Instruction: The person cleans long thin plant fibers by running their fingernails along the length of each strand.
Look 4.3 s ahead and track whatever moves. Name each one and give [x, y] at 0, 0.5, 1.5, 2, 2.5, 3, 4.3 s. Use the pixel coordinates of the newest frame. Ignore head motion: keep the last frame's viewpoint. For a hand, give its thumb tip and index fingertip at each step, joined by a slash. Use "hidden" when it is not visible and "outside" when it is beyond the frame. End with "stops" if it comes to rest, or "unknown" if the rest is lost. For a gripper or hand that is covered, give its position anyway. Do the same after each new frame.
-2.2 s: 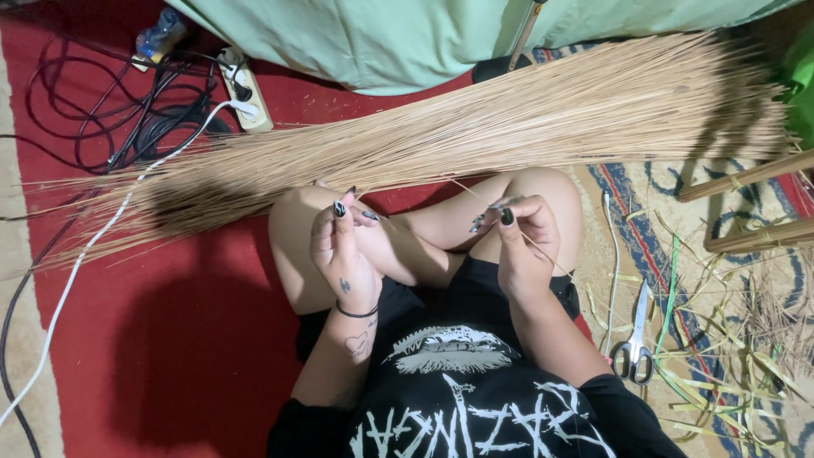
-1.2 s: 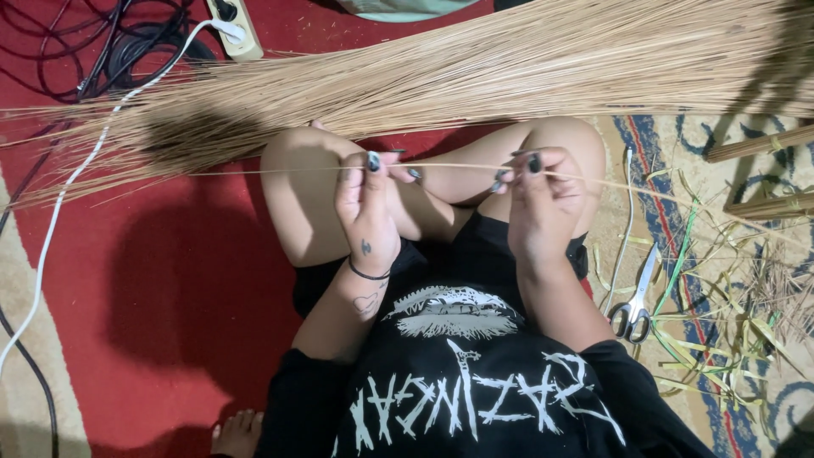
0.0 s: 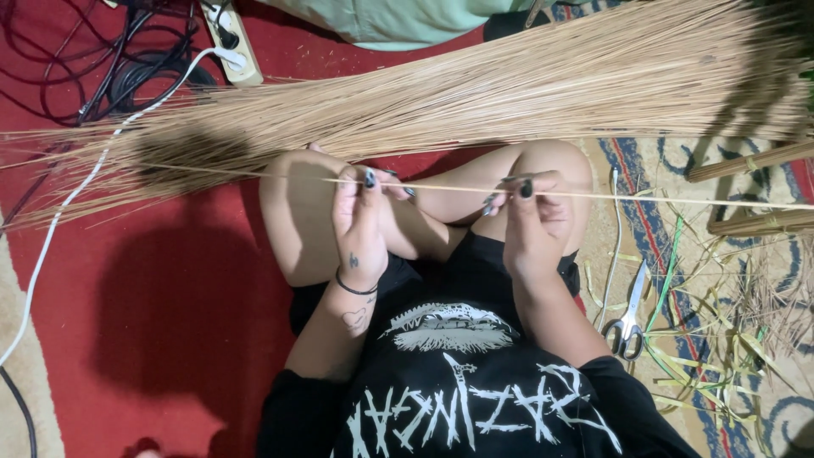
long thin tan plant fiber strand: [490, 191] [483, 187] [424, 192] [358, 200] [300, 208] [265, 203] [270, 221]
left hand: [368, 174]/[382, 176] [338, 175]/[357, 175] [380, 182]/[400, 189] [417, 191]/[427, 197] [437, 194]/[437, 201] [419, 192]/[419, 203] [447, 201]/[447, 217]
right hand: [524, 184]/[519, 188] [546, 179]/[539, 182] [552, 182]/[546, 184] [509, 194]/[508, 198] [532, 188]/[534, 193] [589, 178]/[590, 178] [510, 199]/[492, 232]

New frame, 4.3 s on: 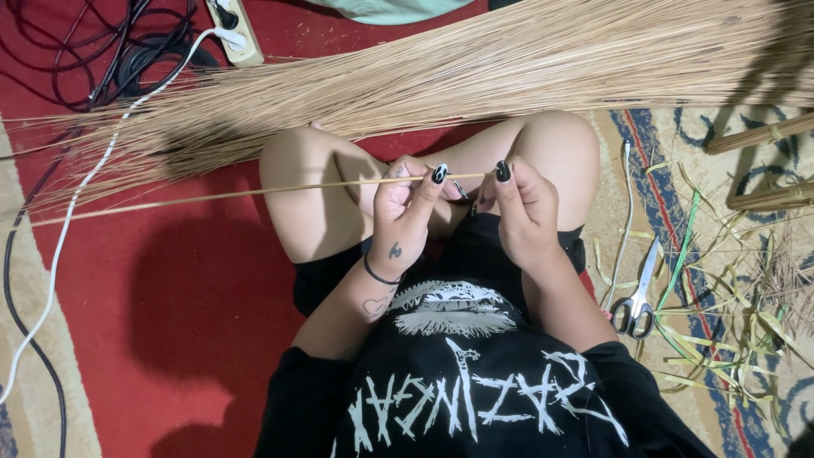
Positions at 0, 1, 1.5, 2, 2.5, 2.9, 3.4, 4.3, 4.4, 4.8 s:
long thin tan plant fiber strand: [261, 192] [261, 211] [271, 206] [282, 190] [291, 188] [283, 191] [284, 189] [291, 183] [296, 183] [280, 195]
left hand: [440, 169]/[440, 186] [428, 166]/[432, 205] [450, 182]/[452, 208] [420, 167]/[426, 198] [417, 168]/[423, 192] [441, 172]/[440, 205] [434, 174]/[436, 205] [438, 178]/[444, 203] [403, 169]/[414, 194] [389, 165]/[399, 199]
right hand: [505, 167]/[488, 202] [581, 150]/[539, 180] [455, 190]/[466, 180] [490, 189]/[499, 185] [593, 148]/[600, 151] [521, 162]/[521, 167] [546, 152]/[542, 159] [523, 171]/[525, 167] [594, 145]/[578, 140] [565, 148]/[535, 176]

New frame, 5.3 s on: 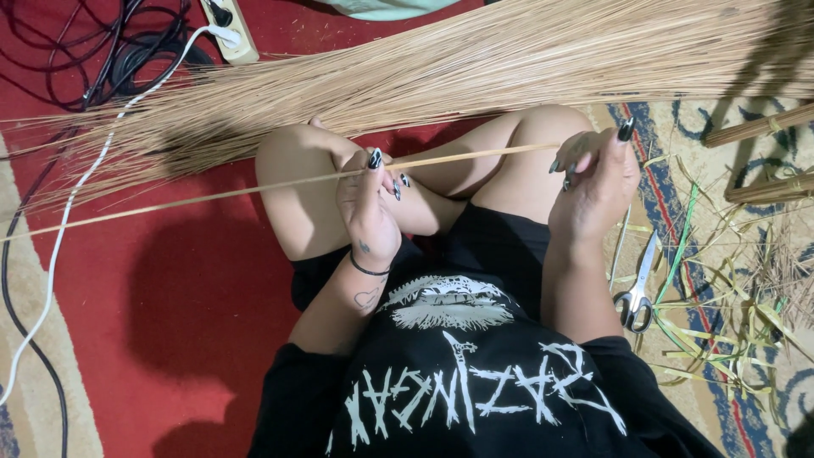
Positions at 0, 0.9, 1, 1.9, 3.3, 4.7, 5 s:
long thin tan plant fiber strand: [280, 186] [326, 158] [329, 155] [346, 160] [365, 168] [279, 222] [282, 211]
left hand: [374, 159]/[385, 194] [353, 144]/[363, 160] [361, 139]/[373, 168] [388, 143]/[406, 173] [405, 161]/[418, 189] [444, 177]/[438, 211] [442, 174]/[434, 211]
right hand: [627, 135]/[580, 167] [626, 140]/[583, 166] [643, 138]/[600, 160] [589, 139]/[570, 133] [725, 108]/[671, 145] [566, 150]/[538, 185] [551, 158]/[530, 165]

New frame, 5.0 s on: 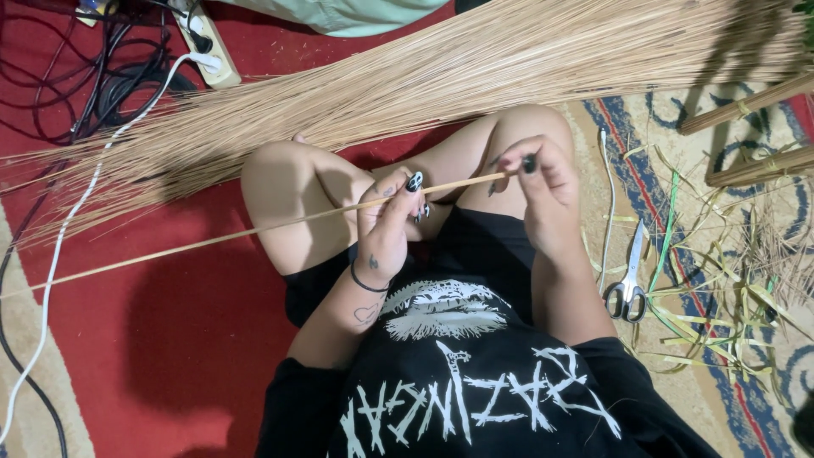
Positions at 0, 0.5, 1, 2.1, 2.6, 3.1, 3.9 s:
long thin tan plant fiber strand: [261, 229] [242, 216] [231, 180] [259, 188] [284, 191] [319, 182] [405, 181]
left hand: [418, 180]/[414, 216] [445, 179]/[450, 201] [430, 178]/[446, 192] [403, 172]/[414, 198] [380, 174]/[402, 202] [371, 165]/[394, 191] [347, 173]/[374, 198]
right hand: [522, 156]/[504, 164] [492, 167]/[474, 200] [474, 179]/[458, 213] [531, 153]/[511, 208] [526, 155]/[502, 208] [548, 146]/[523, 187] [529, 150]/[505, 189]

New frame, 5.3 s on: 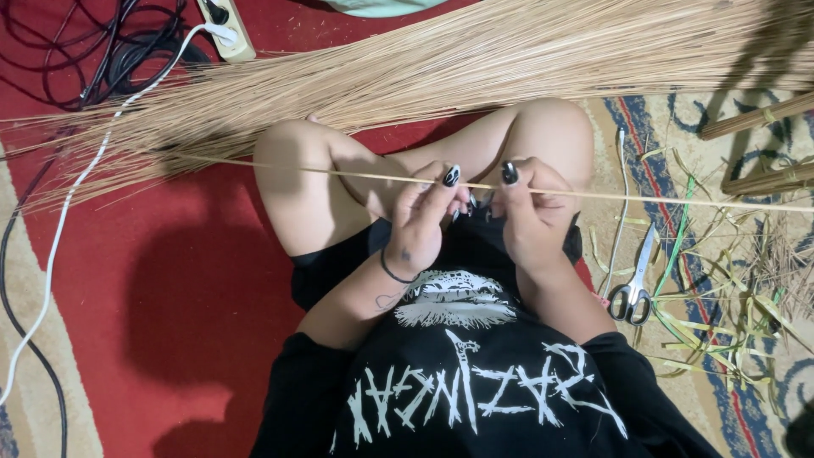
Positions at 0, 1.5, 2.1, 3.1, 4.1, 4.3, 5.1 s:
long thin tan plant fiber strand: [483, 187] [565, 163] [586, 150] [576, 148] [576, 150] [580, 149] [542, 147]
left hand: [456, 176]/[464, 195] [445, 174]/[451, 178] [380, 155]/[415, 176] [394, 156]/[412, 152] [409, 156]/[418, 180] [404, 155]/[417, 181] [418, 157]/[425, 199]
right hand: [505, 164]/[499, 201] [519, 158]/[512, 185] [550, 129]/[530, 163] [537, 133]/[515, 164] [528, 137]/[507, 169] [526, 138]/[506, 169] [478, 151]/[479, 191]

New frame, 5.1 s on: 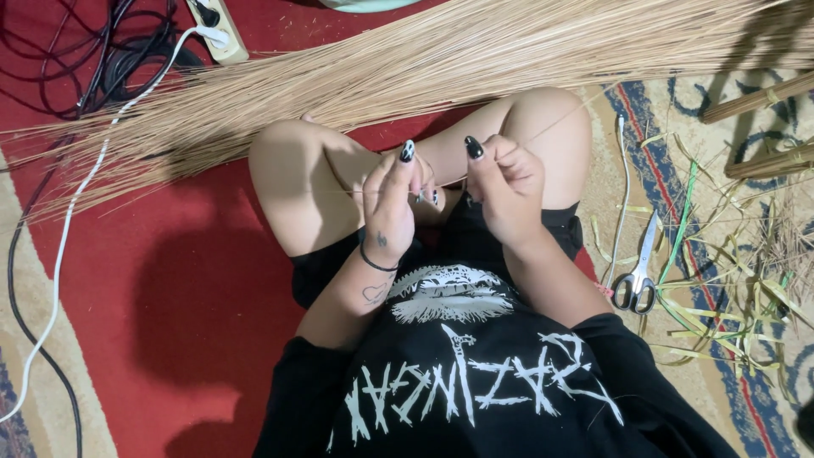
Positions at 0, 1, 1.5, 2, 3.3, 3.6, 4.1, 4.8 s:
long thin tan plant fiber strand: [534, 136] [485, 167] [467, 157] [454, 160] [417, 147] [389, 158] [386, 165] [369, 166]
left hand: [408, 151]/[417, 193] [427, 151]/[441, 179] [353, 138]/[376, 160] [367, 144]/[390, 172] [359, 137]/[380, 165] [405, 145]/[418, 170] [438, 161]/[441, 171] [397, 150]/[413, 169]
right hand: [470, 142]/[472, 184] [460, 148]/[461, 181] [512, 134]/[499, 164] [515, 139]/[509, 166] [552, 121]/[541, 143] [505, 135]/[494, 158] [494, 144]/[481, 166] [484, 148]/[478, 170]

